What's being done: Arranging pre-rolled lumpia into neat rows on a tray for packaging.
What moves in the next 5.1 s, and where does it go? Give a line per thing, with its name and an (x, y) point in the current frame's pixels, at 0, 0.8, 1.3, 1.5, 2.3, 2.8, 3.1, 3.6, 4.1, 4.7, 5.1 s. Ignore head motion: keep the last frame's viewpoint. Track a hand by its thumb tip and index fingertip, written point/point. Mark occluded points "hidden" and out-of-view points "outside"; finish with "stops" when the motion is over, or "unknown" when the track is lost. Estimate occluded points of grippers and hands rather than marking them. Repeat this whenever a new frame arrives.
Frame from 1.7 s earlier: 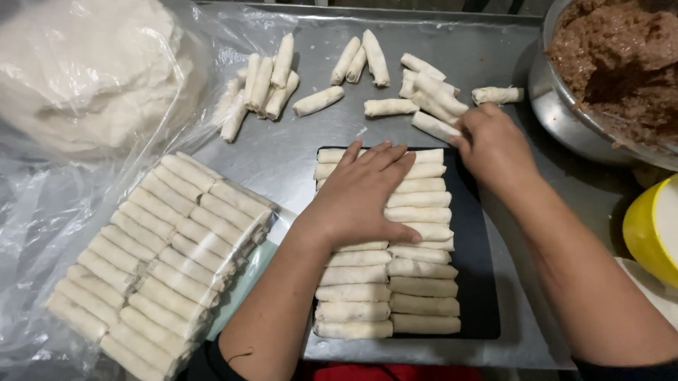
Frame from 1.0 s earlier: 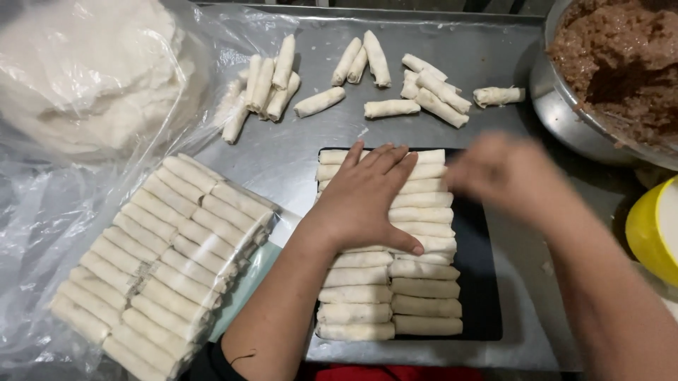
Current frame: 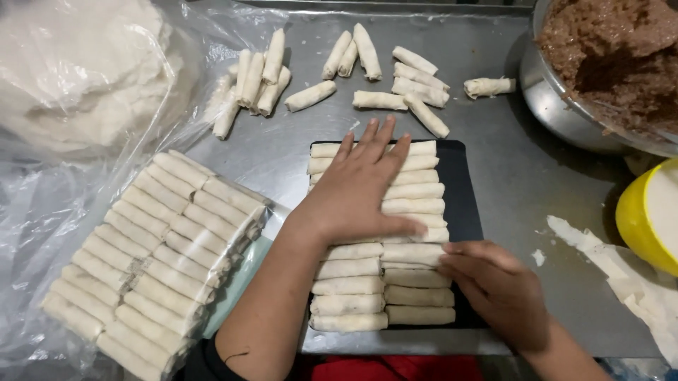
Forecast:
pale lumpia roll: (413, 254) (428, 248) stops
pale lumpia roll: (427, 116) (393, 101) (464, 265) (441, 275) (417, 281) (429, 281) stops
pale lumpia roll: (379, 101) (370, 95) (415, 265) (425, 265) stops
long pale lumpia roll: (367, 52) (367, 52) (367, 52) (367, 52) (367, 52) (367, 52) (359, 38) (338, 77) (361, 62) (491, 325) (470, 300)
pale lumpia roll: (349, 58) (349, 58) (349, 58) (349, 58) (349, 58) (349, 58) (349, 58) (349, 58) (341, 68) (427, 306) (433, 302)
pale lumpia roll: (310, 96) (310, 96) (310, 96) (310, 96) (310, 96) (310, 96) (310, 96) (326, 109) stops
left hand: (430, 233)/(412, 137) (419, 262)/(412, 154) (416, 256)/(412, 152) (415, 276)/(418, 156) (427, 302)/(419, 172) (422, 300)/(421, 175) (421, 302)/(419, 175) (424, 304)/(420, 176) (424, 304)/(421, 174) (426, 293)/(422, 175) (411, 308)/(426, 205)
right hand: (448, 271)/(440, 258) (395, 108)/(392, 95) (449, 272)/(446, 254) (455, 283)/(445, 267) (436, 289)/(438, 286) (409, 96)/(409, 69) (361, 59)/(368, 22) (333, 98)/(337, 77) (370, 72)/(363, 68) (459, 311)/(460, 301) (445, 317)/(451, 289)

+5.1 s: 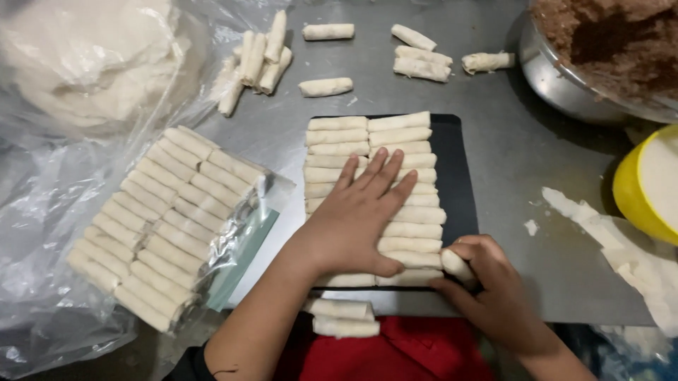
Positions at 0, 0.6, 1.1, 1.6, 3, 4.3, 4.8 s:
long pale lumpia roll: (457, 265) (417, 283) (412, 270) (430, 285) stops
speckled lumpia roll: (340, 309) hidden hidden hidden hidden (506, 230) (330, 265)
pale lumpia roll: (346, 327) hidden hidden hidden hidden (560, 254) (361, 286)
left hand: (401, 273)/(416, 174) (406, 269)/(415, 173) (416, 288)/(416, 190) (425, 285)/(416, 189) (421, 294)/(415, 191) (467, 299)/(454, 199) (342, 294)/(315, 197)
right hand: (435, 283)/(441, 257) (453, 296)/(456, 278) (434, 273)/(433, 256) (368, 337)/(358, 326) (350, 345)/(354, 342) (533, 249)/(535, 233) (382, 276)/(361, 267)

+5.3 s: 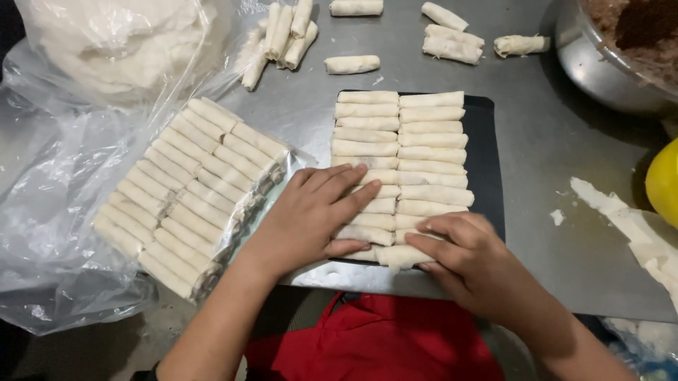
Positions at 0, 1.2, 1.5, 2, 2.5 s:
pale lumpia roll: (403, 255) (362, 248) (362, 248) (378, 251) (378, 251)
left hand: (369, 247)/(375, 185) (367, 260)/(373, 196) (371, 272)/(376, 196) (389, 260)/(384, 192) (432, 280)/(417, 180)
right hand: (422, 266)/(406, 242) (392, 255)/(382, 250) (398, 269)/(387, 246) (414, 265)/(423, 201) (440, 284)/(443, 196)

